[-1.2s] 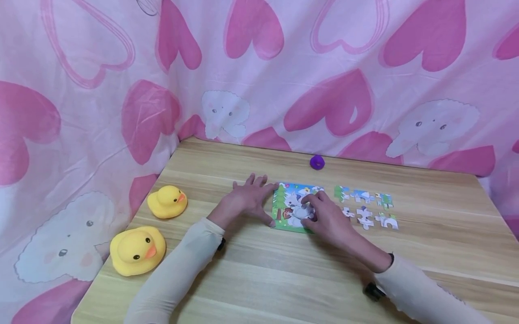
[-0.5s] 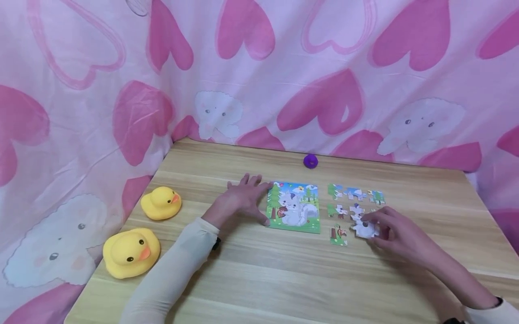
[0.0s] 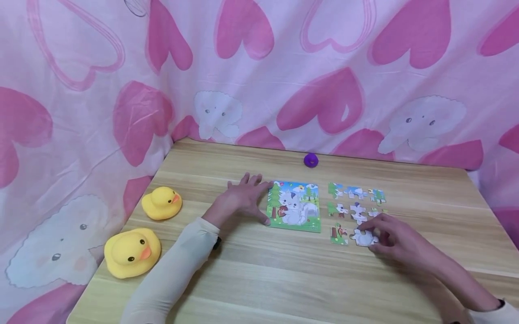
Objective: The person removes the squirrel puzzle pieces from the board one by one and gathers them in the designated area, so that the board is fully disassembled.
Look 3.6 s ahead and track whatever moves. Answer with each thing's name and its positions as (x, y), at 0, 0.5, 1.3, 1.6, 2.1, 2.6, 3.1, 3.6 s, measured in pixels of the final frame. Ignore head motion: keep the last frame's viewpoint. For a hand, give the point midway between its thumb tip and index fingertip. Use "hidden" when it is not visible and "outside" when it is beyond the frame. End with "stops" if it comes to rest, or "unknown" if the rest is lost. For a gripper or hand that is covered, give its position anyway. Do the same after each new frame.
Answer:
green and white corner puzzle piece: (311, 221) (311, 221) (310, 218) (311, 215) (357, 220) (391, 238) stops
right hand: (367, 241) (329, 223) (309, 214) (309, 216) (359, 223) (392, 239) (394, 231) (410, 183)

